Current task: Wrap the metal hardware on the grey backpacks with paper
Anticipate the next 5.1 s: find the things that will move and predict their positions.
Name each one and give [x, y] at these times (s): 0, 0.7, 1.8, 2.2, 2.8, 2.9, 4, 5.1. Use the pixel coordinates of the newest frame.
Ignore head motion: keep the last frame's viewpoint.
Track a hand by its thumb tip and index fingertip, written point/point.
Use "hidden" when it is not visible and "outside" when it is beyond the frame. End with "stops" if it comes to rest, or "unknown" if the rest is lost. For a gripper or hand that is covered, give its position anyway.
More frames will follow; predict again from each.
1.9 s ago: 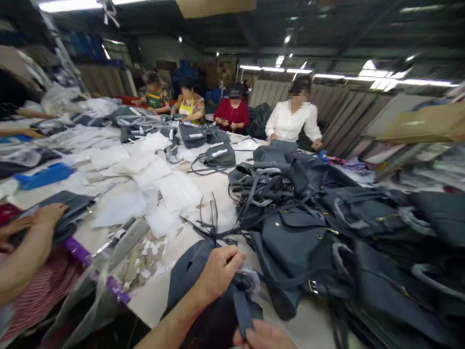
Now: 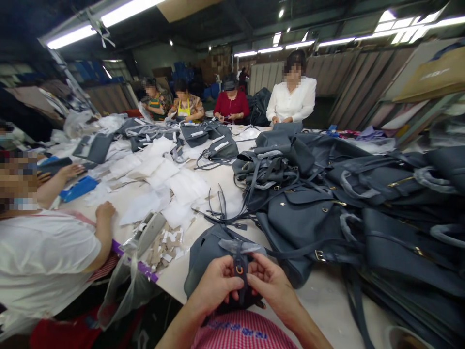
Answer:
grey backpack with buckle tag: [214, 260] [215, 256] [217, 259] [215, 258] [217, 257] [216, 256] [244, 249] [271, 255]
left hand: [241, 285]/[242, 276] [247, 276]/[243, 271] [248, 262]/[249, 267] [254, 263]/[249, 268] [253, 256]/[256, 267] [253, 248]/[256, 260] [285, 261]/[270, 260] [282, 249]/[276, 247]
right hand: [243, 276]/[241, 256] [241, 279]/[237, 270] [246, 287]/[246, 277] [255, 285]/[258, 294] [250, 295]/[249, 301] [246, 296]/[246, 301] [242, 295]/[243, 294] outside

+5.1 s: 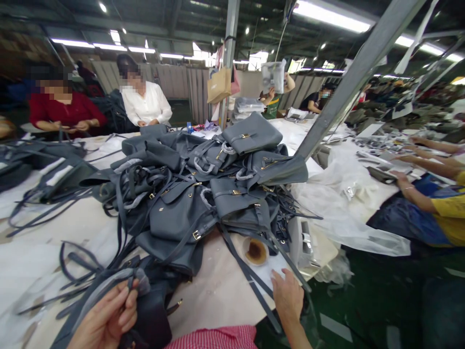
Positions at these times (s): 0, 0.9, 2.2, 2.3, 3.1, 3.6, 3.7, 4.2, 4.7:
grey backpack with buckle tag: [120, 310] [91, 329] outside outside outside outside outside outside outside
white wrapping paper sheet: [270, 275] [270, 263] hidden hidden hidden hidden hidden hidden outside
left hand: [130, 291]/[133, 288] [129, 342]/outside outside/[118, 343] outside outside/[115, 346] outside outside outside outside
right hand: [277, 279]/[273, 273] [275, 269]/[279, 246] [105, 334]/[146, 270] [94, 348]/[140, 277] outside/[131, 281] [89, 341]/[128, 283] [94, 328]/[127, 281] outside/[120, 277] [116, 305]/[132, 276]

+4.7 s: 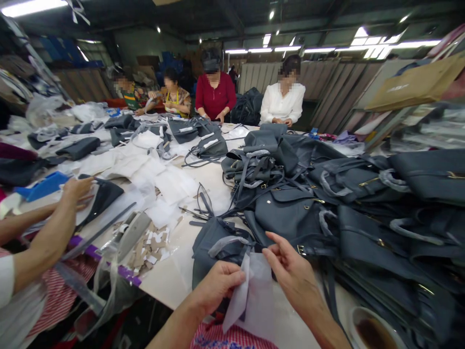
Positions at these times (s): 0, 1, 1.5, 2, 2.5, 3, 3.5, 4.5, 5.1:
grey backpack with buckle tag: [219, 254] [223, 261] [226, 261] [220, 257] [220, 258] [221, 259] [218, 261] [236, 250] [241, 250]
white wrapping paper sheet: [250, 294] [280, 282] [273, 294] [261, 296] [262, 304] [255, 306] [242, 307] [247, 277] [250, 276]
left hand: [250, 275]/[241, 287] [276, 272]/[274, 265] [267, 263]/[263, 262] [263, 276]/[261, 270] [255, 274]/[261, 279] [257, 275]/[253, 280] [255, 275]/[245, 276] [249, 266]/[247, 261] [250, 261]/[250, 257]
right hand: [263, 250]/[264, 237] [317, 306]/[286, 289] [290, 329]/[280, 326] unknown

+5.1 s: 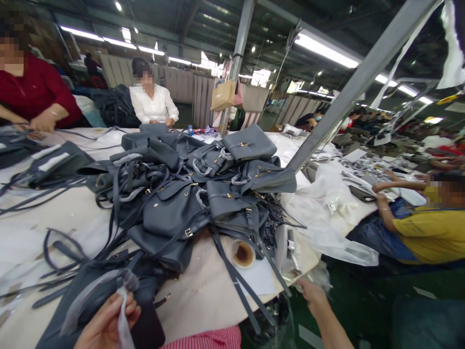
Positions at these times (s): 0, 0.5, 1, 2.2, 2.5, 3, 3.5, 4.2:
grey backpack with buckle tag: [102, 301] outside outside outside outside outside outside outside
white wrapping paper sheet: [124, 320] outside outside outside outside outside outside outside
left hand: [121, 302]/[121, 297] [123, 305]/[121, 313] [91, 348]/[85, 321] outside outside outside outside outside

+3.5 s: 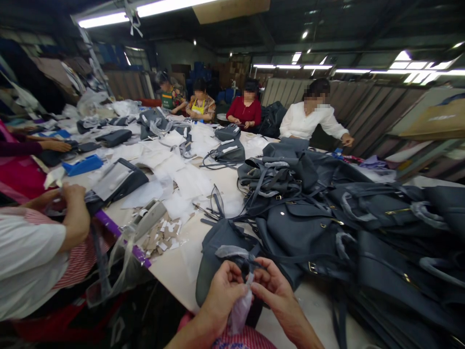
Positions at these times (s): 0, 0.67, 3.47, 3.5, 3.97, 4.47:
grey backpack with buckle tag: [226, 262] [227, 251] hidden hidden hidden hidden
white wrapping paper sheet: [241, 305] [248, 284] hidden hidden hidden hidden
left hand: [250, 291]/[239, 278] [246, 290]/[236, 284] [212, 296]/[212, 303] [211, 296]/[212, 303] [211, 291]/[213, 295] [211, 293]/[211, 292]
right hand: [252, 284]/[254, 265] [252, 269]/[252, 242] unknown

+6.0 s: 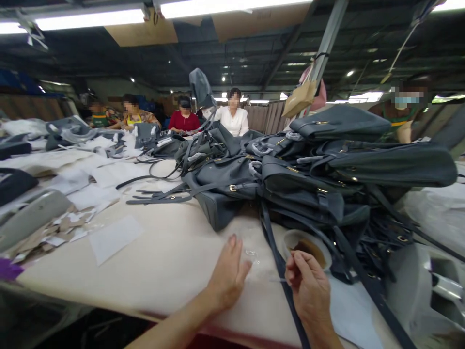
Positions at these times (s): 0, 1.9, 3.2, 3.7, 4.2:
grey backpack with gold clasp: [302, 192] [302, 192] [223, 228] [177, 311] [197, 295]
left hand: [246, 258]/[240, 240] [185, 229]/[193, 229] [177, 225]/[181, 234] [127, 327]/[142, 262] [160, 320]/[172, 267]
right hand: [294, 252]/[292, 255] [229, 224]/[229, 222] [213, 131]/[218, 136] [142, 255]/[155, 245] [236, 246]/[239, 242]

